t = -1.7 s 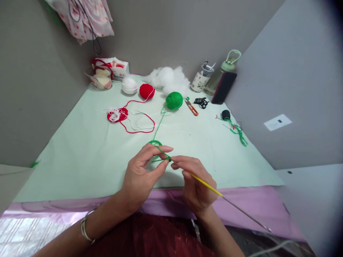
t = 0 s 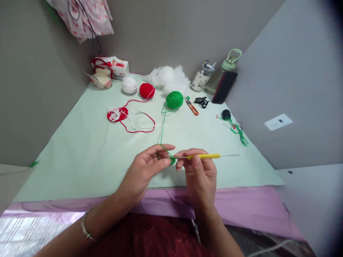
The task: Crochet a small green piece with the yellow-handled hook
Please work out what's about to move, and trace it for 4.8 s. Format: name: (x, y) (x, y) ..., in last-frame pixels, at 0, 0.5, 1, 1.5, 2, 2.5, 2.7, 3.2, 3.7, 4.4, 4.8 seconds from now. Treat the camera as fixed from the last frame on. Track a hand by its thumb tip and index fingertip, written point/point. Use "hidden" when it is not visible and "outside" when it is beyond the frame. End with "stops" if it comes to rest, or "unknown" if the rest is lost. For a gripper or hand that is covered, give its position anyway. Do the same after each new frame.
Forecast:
yellow-handled crochet hook: (204, 156) (212, 179) (211, 183) (180, 194) (210, 163) (206, 163) (202, 153) (203, 164) (199, 172) (203, 156) (212, 159)
left hand: (174, 158)/(174, 148) (172, 160)/(173, 149) (172, 159)/(170, 147) (175, 157)/(174, 144) (172, 158)/(174, 144) (179, 163)/(178, 143) (176, 166)/(181, 147) (178, 161)/(176, 145) (174, 154)/(171, 138) (176, 160)/(175, 145) (174, 161)/(176, 148)
right hand: (194, 155)/(184, 155) (188, 168)/(178, 164) (185, 169)/(176, 165) (173, 170)/(167, 164) (193, 160)/(187, 158) (191, 160)/(185, 159) (196, 151)/(189, 154) (183, 159)/(177, 157) (181, 159)/(175, 155) (192, 153)/(183, 153) (198, 158)/(188, 157)

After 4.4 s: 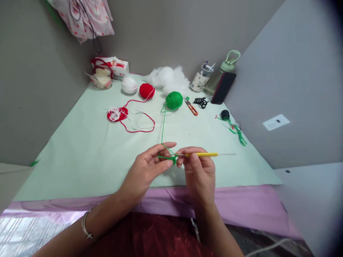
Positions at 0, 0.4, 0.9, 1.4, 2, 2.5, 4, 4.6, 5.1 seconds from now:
yellow-handled crochet hook: (203, 155) (211, 158) (212, 188) (200, 186) (203, 160) (198, 160) (101, 107) (191, 151) (181, 166)
small green crochet piece: (174, 160) (172, 161) (169, 158) (173, 163) (174, 160) (175, 164) (79, 121) (160, 153) (150, 166)
coil of green wire: hidden hidden hidden (152, 152) hidden hidden (142, 126) stops
left hand: (176, 160)/(175, 144) (173, 160)/(176, 147) (170, 159)/(175, 146) (172, 162)/(176, 148) (176, 160)/(175, 142) (178, 158)/(174, 156) (95, 113)/(73, 108) (165, 138)/(158, 144) (156, 152)/(149, 157)
right hand: (191, 152)/(183, 153) (198, 157)/(187, 157) (184, 173)/(175, 168) (183, 168)/(175, 164) (190, 157)/(183, 156) (176, 157)/(175, 156) (189, 115)/(187, 112) (170, 128)/(168, 119) (166, 122)/(170, 121)

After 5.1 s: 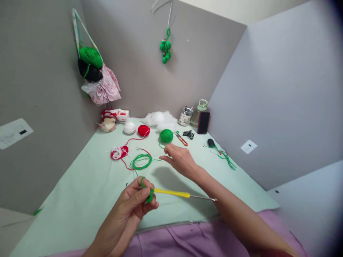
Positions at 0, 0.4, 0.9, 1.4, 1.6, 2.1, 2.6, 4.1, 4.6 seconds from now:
yellow-handled crochet hook: (173, 193) (166, 197) (178, 195) (184, 187) (185, 184) (191, 211) (193, 213) (183, 198) (186, 192)
small green crochet piece: (150, 196) (145, 197) (156, 194) (158, 194) (156, 195) (154, 195) (154, 194) (154, 195) (150, 193)
left hand: (153, 183)/(149, 189) (148, 184)/(145, 191) (159, 193)/(155, 173) (159, 194)/(156, 175) (156, 193)/(156, 176) (155, 194)/(155, 178) (155, 193)/(153, 176) (158, 196)/(156, 175) (153, 190)/(154, 175)
right hand: (161, 157)/(164, 156) (150, 199)/(144, 185) (160, 193)/(158, 191) (169, 184)/(162, 186) (174, 182)/(165, 188) (169, 201)/(158, 203) (169, 203)/(158, 203) (165, 192)/(157, 194) (169, 189)/(162, 192)

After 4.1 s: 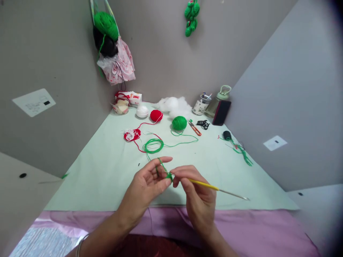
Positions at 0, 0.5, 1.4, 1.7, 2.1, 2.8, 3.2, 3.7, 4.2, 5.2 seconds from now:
yellow-handled crochet hook: (203, 184) (205, 179) (201, 180) (201, 178) (198, 176) (190, 186) (193, 183) (192, 182) (186, 182) (177, 178)
small green crochet piece: (169, 177) (166, 175) (172, 178) (170, 176) (172, 177) (170, 176) (172, 175) (172, 171) (166, 171) (160, 165)
left hand: (173, 178)/(171, 158) (170, 172)/(170, 158) (176, 180)/(175, 165) (174, 177)/(172, 162) (174, 176)/(172, 162) (172, 174)/(169, 161) (174, 176)/(170, 176) (173, 178)/(172, 188) (163, 174)/(165, 184) (158, 164)/(155, 175)
right hand: (182, 176)/(175, 176) (186, 174)/(179, 175) (183, 175)/(176, 177) (185, 173)/(179, 174) (183, 172)/(177, 173) (171, 178)/(171, 177) (174, 173)/(175, 172) (172, 172)/(176, 172) (167, 174)/(169, 173) (161, 171)/(165, 172)

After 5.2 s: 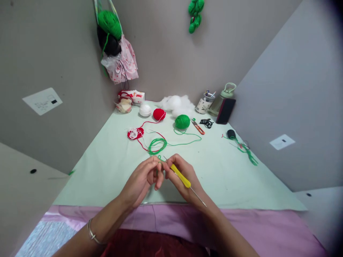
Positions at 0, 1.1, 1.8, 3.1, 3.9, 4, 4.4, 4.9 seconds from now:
yellow-handled crochet hook: (181, 176) (169, 160) (164, 150) hidden hidden hidden hidden hidden
small green crochet piece: (163, 163) (167, 148) (170, 144) (166, 144) (167, 148) (167, 147) (170, 151) (170, 152)
left hand: (162, 162)/(159, 173) (177, 163)/(169, 156) (169, 143)/(168, 148) (164, 147)/(165, 147) (170, 149)/(166, 149) (171, 149)/(166, 148) (171, 151)/(168, 151) (169, 153)/(169, 153)
right hand: (165, 169)/(169, 170) (172, 152)/(168, 151) (171, 146)/(173, 149) (173, 149)/(173, 152) (170, 148)/(166, 151) (171, 147)/(166, 149) (171, 149)/(169, 151) (171, 150)/(170, 152)

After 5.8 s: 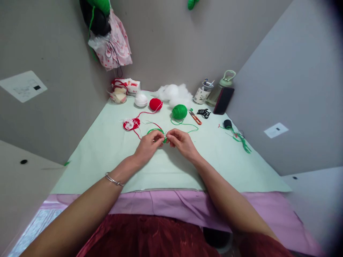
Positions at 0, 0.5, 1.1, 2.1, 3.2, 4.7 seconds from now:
small green crochet piece: (165, 140) (165, 137) (164, 138) (163, 138) (161, 133) (160, 133)
orange thread snips: (196, 119) (196, 119) (196, 119) (196, 119) (194, 115) (168, 139)
left hand: (166, 140)/(164, 140) (168, 137)/(164, 139) (167, 137)/(161, 139) (168, 140)/(162, 137) (162, 135)/(157, 133) (161, 134)/(156, 132)
right hand: (165, 137)/(166, 139) (167, 139)/(167, 140) (167, 139)/(168, 141) (167, 141)/(168, 143) (193, 114)/(195, 112) (169, 139)/(167, 146)

